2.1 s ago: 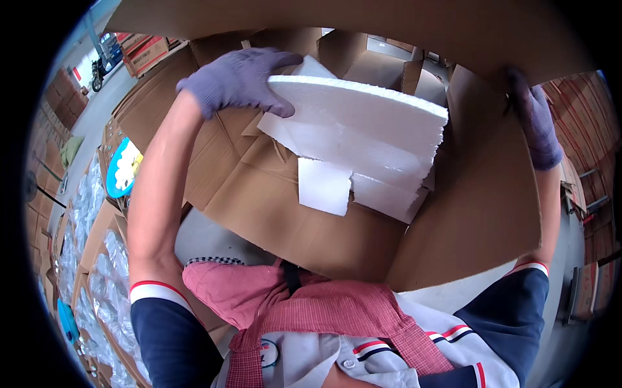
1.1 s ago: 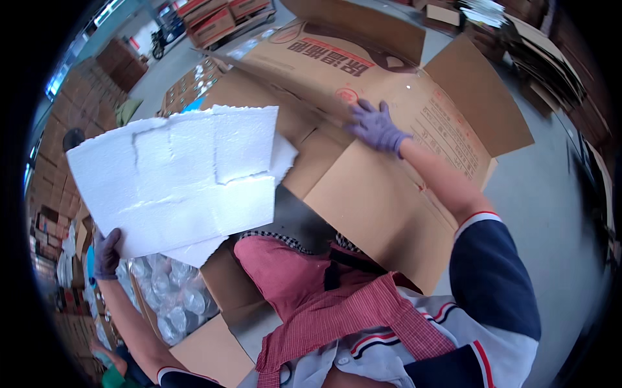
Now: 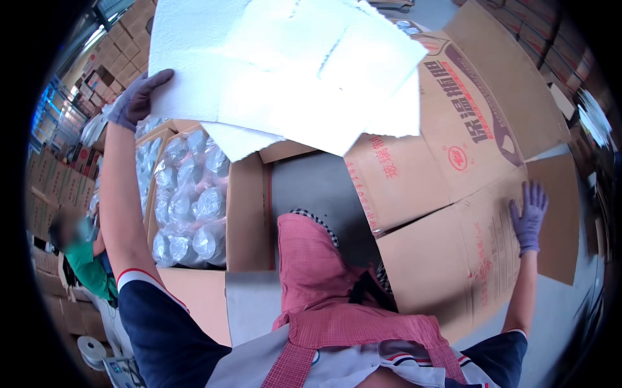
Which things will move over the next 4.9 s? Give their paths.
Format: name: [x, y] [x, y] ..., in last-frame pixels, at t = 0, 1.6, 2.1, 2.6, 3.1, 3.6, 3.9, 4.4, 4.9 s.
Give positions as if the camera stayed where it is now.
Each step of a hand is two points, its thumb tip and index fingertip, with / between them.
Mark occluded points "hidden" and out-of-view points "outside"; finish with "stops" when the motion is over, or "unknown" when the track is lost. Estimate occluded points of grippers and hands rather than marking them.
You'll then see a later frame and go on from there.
large printed empty cardboard box: [457, 189] [451, 182] [481, 188] [537, 297] [521, 309] [521, 309] [521, 309] [521, 309] hidden
blue basin of white caps: [308, 78] [308, 78] [308, 78] [308, 78] [308, 78] [308, 78] [308, 78] [308, 78] [294, 46]
left hand: [169, 72]/[176, 69] [427, 172]/[420, 139] [414, 144]/[414, 141] [512, 243]/[512, 239] [345, 199]/[343, 196] [360, 269]/[355, 263] [352, 248]/[346, 243] [278, 115]/[270, 111] [266, 87]/[270, 89]
right hand: [516, 201]/[527, 181] [544, 298]/[543, 304] [510, 299]/[504, 294] outside/[466, 385] outside [436, 248]/[449, 231] [434, 267]/[447, 250] [437, 205]/[448, 183] [357, 85]/[356, 71]

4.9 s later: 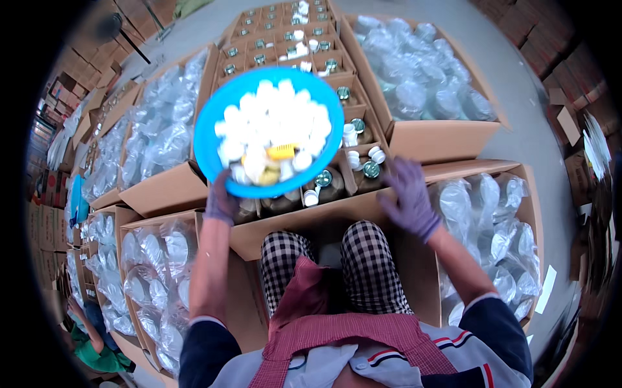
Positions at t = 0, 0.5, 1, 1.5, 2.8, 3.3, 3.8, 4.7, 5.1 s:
blue basin of white caps: [269, 131] [274, 50] [273, 64] stops
white plastic cap: hidden hidden [276, 104] [259, 107] stops
white plastic cap: hidden hidden hidden hidden hidden hidden hidden [374, 125] [369, 169]
left hand: [228, 168]/[234, 160] [276, 72]/[277, 77] [283, 109]/[269, 100] [309, 130]/[313, 113] [215, 113]/[212, 109] [261, 147]/[252, 135] [292, 140]/[298, 127] [318, 151]/[324, 144] [319, 139]/[321, 129]
right hand: [384, 197]/[386, 173] [390, 138]/[401, 138] [367, 105]/[367, 88] [316, 116]/[320, 108] [356, 121]/[358, 103] [351, 133]/[350, 116] [329, 112]/[322, 108] [375, 131]/[373, 117] [372, 183]/[368, 161]

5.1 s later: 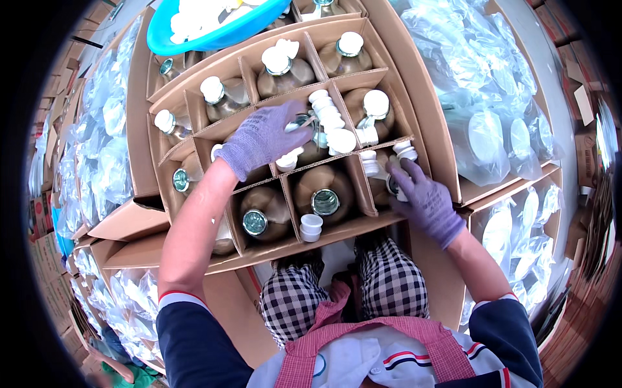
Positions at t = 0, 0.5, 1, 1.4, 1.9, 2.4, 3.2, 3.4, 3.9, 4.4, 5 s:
white plastic cap: hidden [276, 134] [226, 76] [301, 131] [294, 129] stops
white plastic cap: hidden hidden [285, 157] [285, 157] [271, 190] [258, 223] [250, 227] stops
white plastic cap: [341, 142] [341, 142] [341, 142] [341, 142] [338, 139] [318, 208] stops
white plastic cap: hidden hidden hidden hidden hidden hidden hidden [217, 117] [190, 157] [175, 185] [175, 185]
left hand: [317, 139]/[316, 115] [292, 131]/[292, 104] [244, 69]/[248, 51] [311, 107]/[295, 86] [295, 146]/[276, 130] [265, 223]/[246, 197] [335, 111]/[316, 88] [242, 123]/[212, 106] [204, 136]/[187, 111] [304, 51]/[302, 42] [199, 240]/[196, 225]
right hand: [397, 198]/[394, 166] [388, 201]/[394, 169] [376, 182]/[377, 160] [377, 183]/[379, 160] [346, 152]/[350, 123] [329, 213]/[308, 196] [331, 191]/[330, 177] [366, 134]/[364, 123] [321, 126]/[323, 101] [345, 71]/[347, 47] [311, 123]/[308, 107]

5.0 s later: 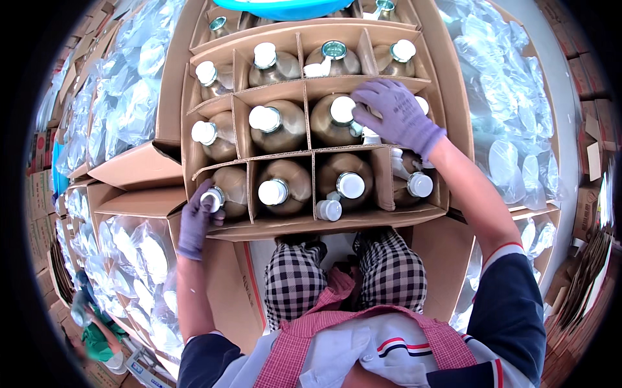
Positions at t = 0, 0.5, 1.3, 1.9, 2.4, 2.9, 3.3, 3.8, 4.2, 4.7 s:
left hand: [210, 197]/[209, 182] [206, 199]/[210, 187] [353, 144]/[363, 120] [323, 193]/[316, 186] [328, 214]/[328, 194] [295, 22]/outside [286, 37]/[285, 23] [310, 68]/[309, 54] outside [300, 7]/outside
right hand: [358, 108]/[358, 93] [312, 57]/[317, 50] [401, 121]/[401, 113] [431, 154]/[430, 147] [420, 77]/[418, 45] outside outside outside outside [395, 14]/outside

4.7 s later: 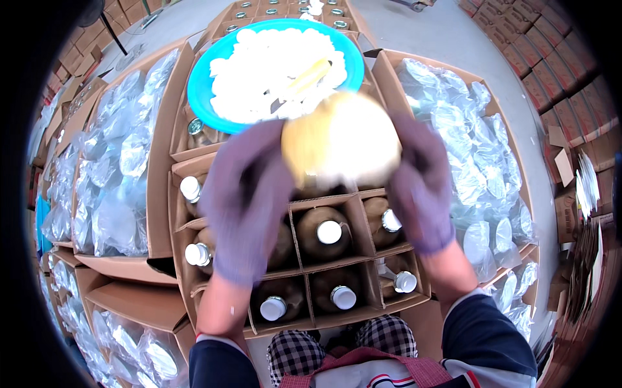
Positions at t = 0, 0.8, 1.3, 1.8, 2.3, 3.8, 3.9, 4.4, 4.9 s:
partly eaten yellow pear: [340, 139] [394, 371] [324, 76] hidden hidden hidden hidden hidden hidden
mint green thermos shell: hidden hidden hidden hidden hidden hidden hidden [483, 272] [500, 248]
clear plastic bag: hidden hidden hidden hidden hidden hidden hidden [483, 272] [504, 250]
left hand: [289, 174]/[280, 133] [338, 387]/[348, 357] [285, 82]/[287, 64] [265, 203]/[266, 181] [350, 294]/[353, 277] outside/[216, 372] outside [303, 381]/[300, 371] [275, 375]/[268, 363]
right hand: [382, 179]/[377, 129] [396, 348]/[376, 335] [350, 103]/[352, 70] [401, 221]/[400, 209] [376, 269]/[378, 244] [385, 355]/[395, 340] [373, 362]/[383, 347] [488, 269]/[510, 249] [457, 247]/[455, 220]

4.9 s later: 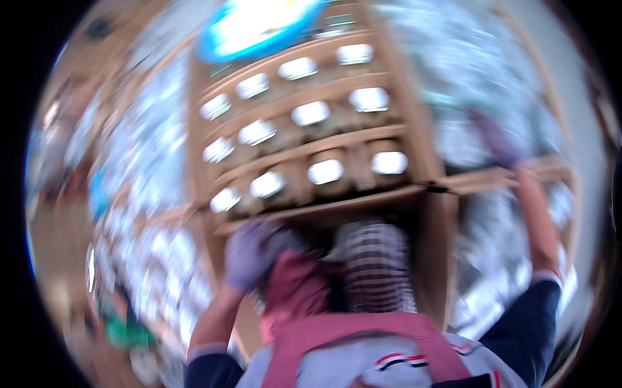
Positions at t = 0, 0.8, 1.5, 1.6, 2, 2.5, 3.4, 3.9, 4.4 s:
mint green thermos shell: [487, 123] [514, 92] [313, 286] [314, 290] [315, 315] [301, 292] [315, 276] [315, 276] [291, 300]
gray thermos end cover: hidden [563, 55] [255, 219] [263, 223] [245, 270] [263, 245] [303, 95] [334, 133] [330, 197]
clear plastic bag: [490, 123] [523, 90] [308, 300] [309, 318] [305, 337] stops
silver glass thermos liner: [272, 188] [272, 188] [272, 188] [272, 188] [272, 188] [272, 188] [272, 188] [205, 199] [153, 310]
white plastic cap: [263, 189] [263, 189] [263, 189] [263, 189] [263, 189] [263, 189] [263, 189] [187, 163] hidden
left hand: [260, 254]/[256, 240] [284, 242]/[278, 230] [199, 238]/[207, 205] [253, 279]/[225, 225] [251, 333]/[239, 323] [193, 284]/[206, 246] [192, 161]/[211, 128] [216, 172]/[178, 139] [84, 268]/[66, 179]
right hand: [462, 144]/[458, 115] [553, 134]/[547, 123] [359, 282]/[373, 223] [335, 298]/[365, 236] [223, 272]/[238, 238] [291, 161]/[272, 188] [342, 81]/[310, 59] [349, 120]/[347, 108] [254, 219]/[246, 160]

